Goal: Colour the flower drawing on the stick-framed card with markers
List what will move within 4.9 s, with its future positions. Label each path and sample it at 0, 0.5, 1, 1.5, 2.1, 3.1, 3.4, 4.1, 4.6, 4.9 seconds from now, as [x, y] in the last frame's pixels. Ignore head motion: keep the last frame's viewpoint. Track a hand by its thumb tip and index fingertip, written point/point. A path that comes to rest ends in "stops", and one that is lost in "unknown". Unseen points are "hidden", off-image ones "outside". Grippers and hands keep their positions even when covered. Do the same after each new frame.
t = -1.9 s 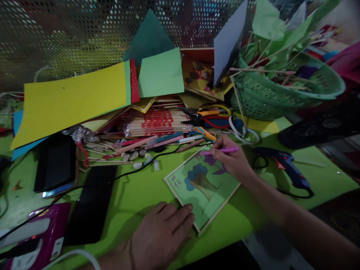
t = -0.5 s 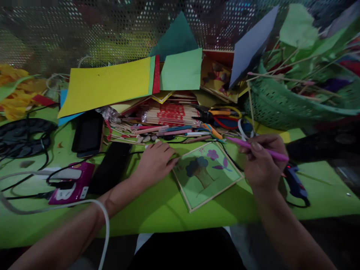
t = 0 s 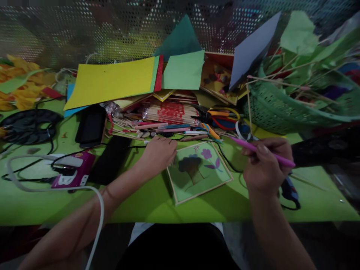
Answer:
stick-framed green card with flower drawing: [198, 170] [190, 174] [182, 171] [182, 161] [183, 161] [187, 163] [188, 164] [192, 177] stops
magenta marker: [262, 152] [268, 154] [260, 150] [255, 150] [254, 151] [248, 143] [243, 142] [230, 152] [216, 156] [215, 156]
left hand: [174, 151]/[173, 151] [170, 149]/[172, 147] [165, 147]/[166, 143] [166, 141]/[165, 137] [164, 141]/[165, 137] [165, 142]/[167, 137] [165, 143]/[166, 138] [168, 156]/[176, 153] stops
right hand: [259, 145]/[261, 147] [266, 147]/[264, 146] [260, 144]/[250, 141] [259, 148]/[247, 142] [262, 149]/[245, 142] [238, 143]/[241, 132] [228, 146]/[236, 132] [225, 151]/[219, 145] [207, 154]/[209, 155] [204, 155]/[208, 155]

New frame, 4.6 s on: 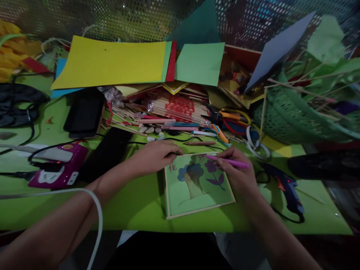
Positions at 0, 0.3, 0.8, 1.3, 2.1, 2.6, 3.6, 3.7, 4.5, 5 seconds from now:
magenta marker: [227, 161] [226, 161] [225, 162] [226, 162] [227, 164] [232, 161] [257, 158] [258, 158] [259, 160] [251, 158]
left hand: [174, 155]/[182, 155] [174, 155]/[182, 156] [174, 155]/[181, 156] [174, 155]/[182, 156] [174, 155]/[182, 156] [174, 155]/[182, 155] [172, 155]/[180, 154] [172, 155]/[180, 154] [159, 135]/[164, 134] [163, 145]/[164, 144]
right hand: [217, 159]/[219, 159] [214, 159]/[217, 159] [212, 159]/[216, 160] [214, 159]/[217, 160] [216, 161]/[219, 162] [223, 158]/[224, 159] [258, 153]/[253, 152] [261, 152]/[253, 152] [263, 154]/[254, 154] [255, 153]/[248, 154]

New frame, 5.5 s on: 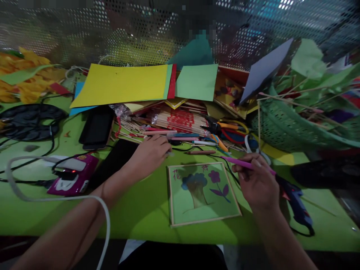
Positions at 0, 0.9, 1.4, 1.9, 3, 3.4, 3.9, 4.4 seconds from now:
magenta marker: [249, 165] [229, 173] [224, 175] [220, 177] [172, 141] [168, 148] [170, 139] [172, 138]
small clear marker cap: hidden [187, 161] [192, 167] [197, 170] hidden hidden hidden hidden
left hand: [168, 152]/[168, 152] [180, 161]/[187, 160] [186, 168]/[192, 165] [193, 172]/[197, 169] [155, 140]/[157, 140] [155, 145]/[156, 143] [161, 151]/[162, 149] [162, 148]/[163, 146]
right hand: [251, 160]/[244, 161] [229, 176]/[225, 169] [225, 176]/[218, 170] [225, 176]/[215, 171] [235, 166]/[231, 158] [236, 167]/[232, 159] [238, 167]/[232, 159] [237, 159]/[236, 153]

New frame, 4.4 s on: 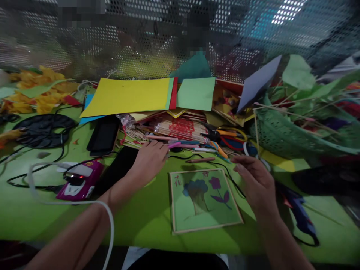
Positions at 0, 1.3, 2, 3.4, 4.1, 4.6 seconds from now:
magenta marker: [174, 145] hidden [167, 149] stops
white marker with teal end: [205, 150] [213, 155] [213, 154] [209, 163] stops
left hand: [165, 155]/[166, 153] [181, 154]/[175, 148] [179, 149]/[178, 143] [184, 164]/[191, 161] [188, 167]/[194, 165] [192, 168]/[197, 167]
right hand: [237, 165]/[235, 160] [215, 158]/[219, 151] [218, 154]/[217, 151] [206, 164]/[209, 162] [208, 162]/[212, 164] [209, 161]/[213, 163]

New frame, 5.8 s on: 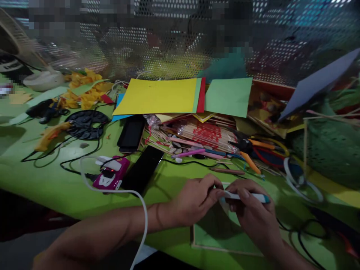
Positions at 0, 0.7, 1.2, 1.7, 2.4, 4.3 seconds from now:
white marker with teal end: [245, 197] [174, 135] [167, 139] stops
left hand: [226, 191]/[223, 192] [162, 138]/[168, 132] [168, 148]/[169, 147] [171, 150]/[175, 148] [171, 160]/[171, 158] [189, 160]/[196, 159]
right hand: [239, 189]/[234, 194] [210, 168]/[205, 165] [190, 152]/[191, 152] [195, 160]/[190, 158] [185, 150]/[180, 146] unknown

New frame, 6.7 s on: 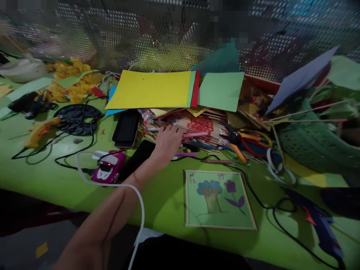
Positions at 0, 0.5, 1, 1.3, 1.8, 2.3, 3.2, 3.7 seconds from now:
cream marker: hidden hidden hidden hidden [190, 160] [189, 164] [192, 154] [193, 146]
left hand: [180, 135]/[180, 135] [172, 134]/[170, 134] [169, 138]/[171, 135] [167, 136]/[170, 136] [166, 139]/[170, 138] [172, 143]/[174, 140] [179, 148]/[185, 148] [186, 148]/[188, 141]

